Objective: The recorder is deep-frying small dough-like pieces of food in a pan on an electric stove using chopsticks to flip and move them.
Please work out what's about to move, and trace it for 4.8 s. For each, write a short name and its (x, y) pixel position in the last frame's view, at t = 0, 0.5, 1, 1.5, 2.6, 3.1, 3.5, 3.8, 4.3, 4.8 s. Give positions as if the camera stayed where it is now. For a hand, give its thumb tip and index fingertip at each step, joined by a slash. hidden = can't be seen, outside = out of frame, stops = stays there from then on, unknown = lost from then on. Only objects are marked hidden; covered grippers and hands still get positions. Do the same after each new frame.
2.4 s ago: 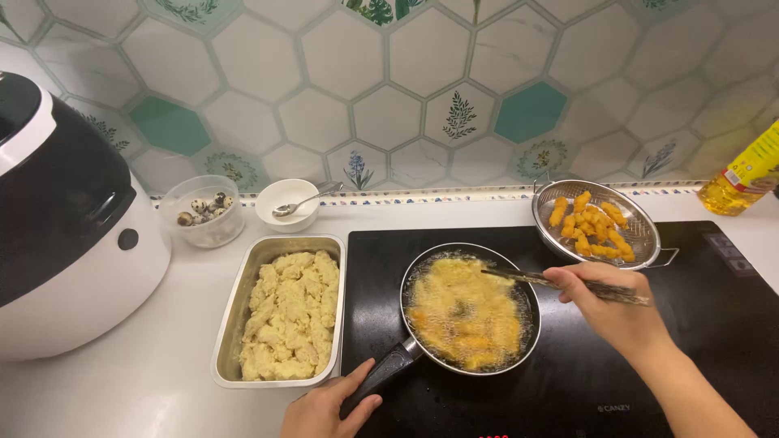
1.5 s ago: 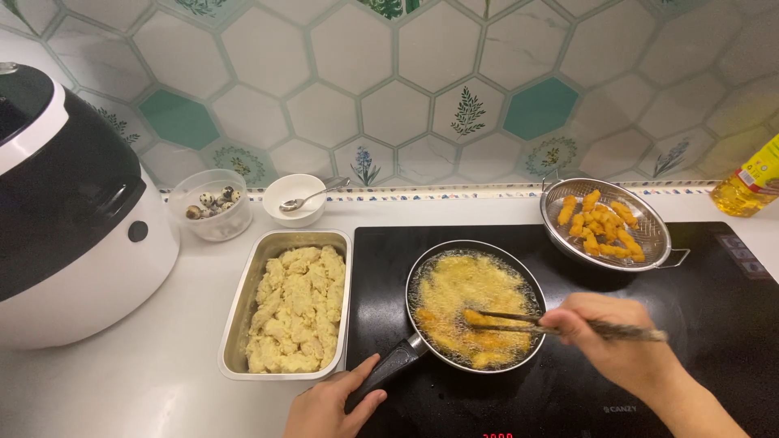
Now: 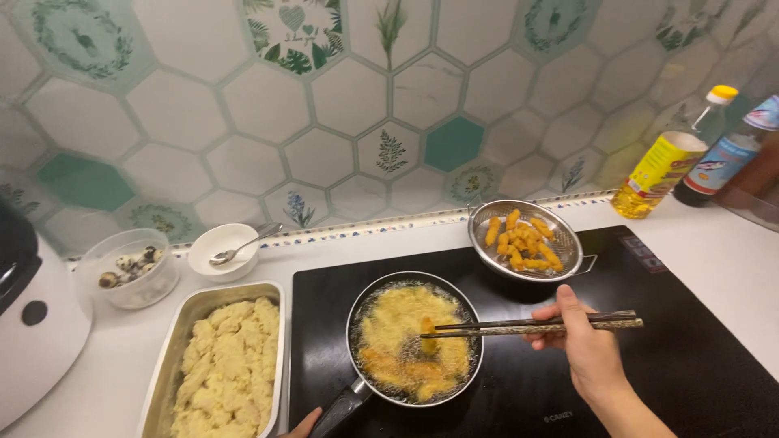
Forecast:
dark chopsticks: (532, 325) (602, 258) (581, 272) (508, 358) (535, 324) (517, 345) (656, 250) (582, 294) (473, 350) (508, 325)
golden fried dough stick: (428, 335) (499, 233) (499, 255) stops
golden fried dough stick: hidden hidden (429, 368) (429, 364) (432, 319) (420, 357) (566, 231) (543, 226) stops
golden fried dough stick: hidden hidden hidden hidden hidden hidden hidden (377, 357) (377, 357) (407, 360)
right hand: (576, 287)/(546, 313) (634, 238)/(598, 256) (604, 242)/(570, 263) (495, 367)/(490, 357) (581, 297)/(549, 322) (564, 302)/(534, 332) (682, 227)/(654, 244) (578, 274)/(561, 283) (456, 346)/(453, 341) (515, 289)/(500, 318)

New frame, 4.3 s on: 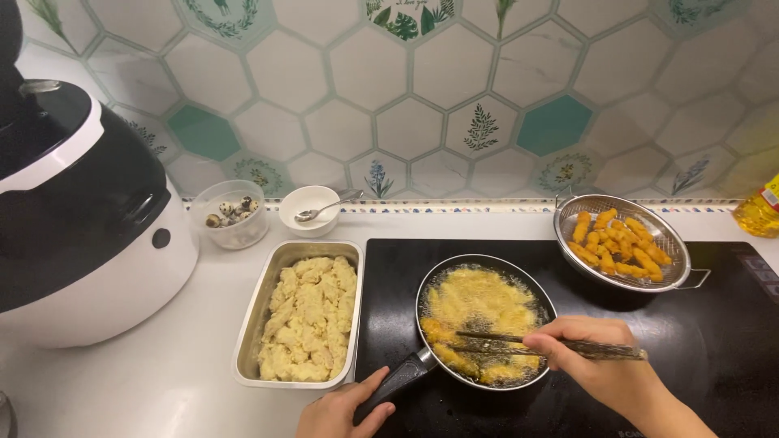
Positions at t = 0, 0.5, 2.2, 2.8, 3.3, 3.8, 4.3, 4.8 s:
dark chopsticks: (550, 347) (592, 329) (613, 329) (690, 284) (705, 291) (643, 338) (648, 339) (664, 351)
golden fried dough stick: (439, 331) (470, 343) (486, 310) (551, 240) hidden hidden hidden hidden
golden fried dough stick: hidden hidden hidden hidden (533, 346) (533, 346) (526, 353) (517, 333)
right hand: (532, 339)/(528, 334) (607, 292)/(582, 321) (677, 303)/(628, 325) (743, 265)/(682, 281) (731, 257)/(689, 274) (636, 310)/(627, 322) (661, 308)/(639, 331) (691, 323)/(650, 346)

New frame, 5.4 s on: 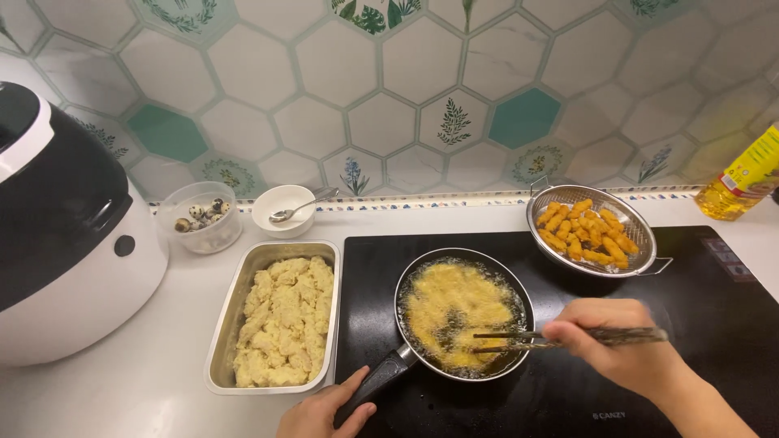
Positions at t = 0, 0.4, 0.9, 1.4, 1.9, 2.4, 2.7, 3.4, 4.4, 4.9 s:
dark chopsticks: (570, 339) (551, 320) (588, 310) (586, 320) (559, 326) (569, 314) (570, 300) (560, 267) (322, 326) (345, 303)
right hand: (560, 321)/(558, 331) (550, 307)/(541, 315) (592, 293)/(571, 301) (585, 300)/(569, 306) (558, 306)/(544, 314) (566, 294)/(556, 303) (571, 281)/(559, 287) (607, 239)/(586, 263) (302, 356)/(307, 345) (325, 327)/(308, 314)

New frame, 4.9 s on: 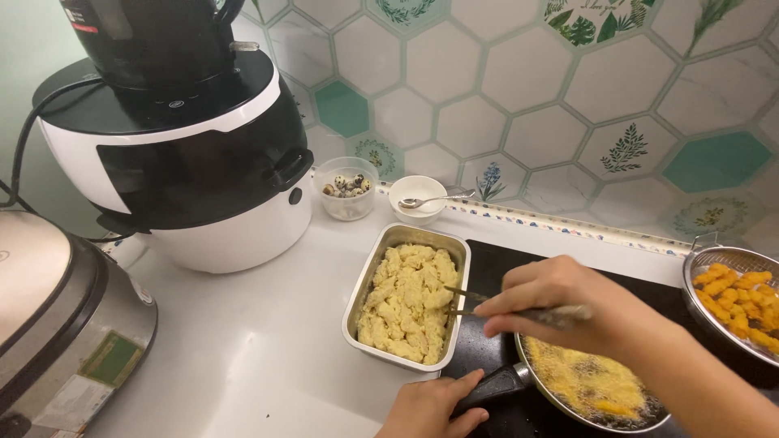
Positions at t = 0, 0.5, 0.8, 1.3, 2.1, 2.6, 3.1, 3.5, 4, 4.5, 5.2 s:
dark chopsticks: (517, 309) (667, 270) (741, 336) (729, 352) (564, 299) (437, 259) (445, 248) (678, 289) (734, 379) (765, 352) (499, 294)
pale battered dough piece: (441, 299) (519, 251) (639, 339) hidden hidden hidden hidden hidden hidden hidden hidden
pale battered dough piece: hidden hidden hidden hidden hidden (391, 254) (396, 252) (541, 262) (628, 326) hidden hidden
left hand: (481, 420)/(480, 374) (470, 420)/(471, 372) (466, 420)/(470, 371) (467, 422)/(470, 373) (476, 423)/(477, 375) (476, 423)/(475, 376) (475, 421)/(474, 375) (468, 426)/(473, 375) (470, 425)/(473, 375) (473, 426)/(475, 377) (477, 430)/(476, 382)
right hand: (492, 325)/(475, 308) (667, 245)/(640, 257) (732, 304)/(720, 313) (724, 331)/(708, 336) (564, 292)/(552, 285) (430, 253)/(427, 251) (435, 233)/(432, 246) (686, 265)/(655, 272) (727, 378)/(720, 363) (751, 344)/(734, 328) (493, 277)/(486, 286)

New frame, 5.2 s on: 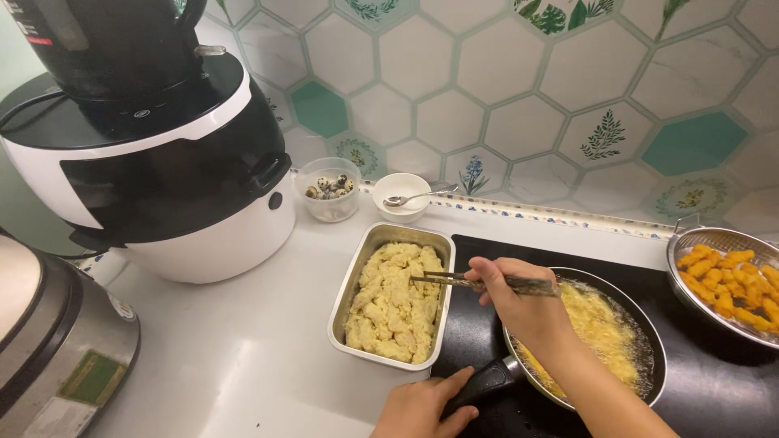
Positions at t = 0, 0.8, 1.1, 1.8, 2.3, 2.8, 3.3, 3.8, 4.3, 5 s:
dark chopsticks: (484, 282) outside (747, 379) (634, 312) (475, 248) (489, 240) (697, 263) (766, 366) (749, 404) (761, 394)
pale battered dough piece: (416, 279) (649, 362) (635, 337) hidden hidden hidden hidden hidden hidden hidden
pale battered dough piece: hidden hidden hidden hidden (426, 255) (425, 255) (530, 251) (657, 371) (646, 357) (646, 357)
right hand: (478, 265)/(472, 275) (770, 349)/(751, 358) (742, 366)/(724, 357) (627, 304)/(612, 291) (460, 246)/(456, 243) (482, 220)/(479, 236) (709, 231)/(668, 250) (754, 348)/(747, 354) (729, 385)/(720, 378) (732, 384)/(722, 374)

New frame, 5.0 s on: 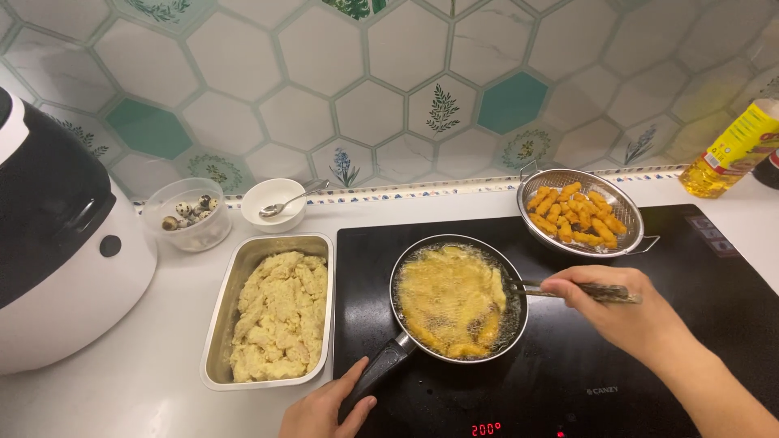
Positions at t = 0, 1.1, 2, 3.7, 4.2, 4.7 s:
dark chopsticks: (575, 291) (562, 334) (609, 306) (686, 192) (581, 334) (579, 320)
golden fried dough stick: (489, 328) (489, 328) (496, 299) (593, 183) (599, 187) (599, 187)
right hand: (556, 290)/(550, 284) (544, 356)/(537, 344) (669, 281)/(622, 302) (698, 171)/(672, 187) (566, 344)/(564, 338) (567, 311)/(560, 314)

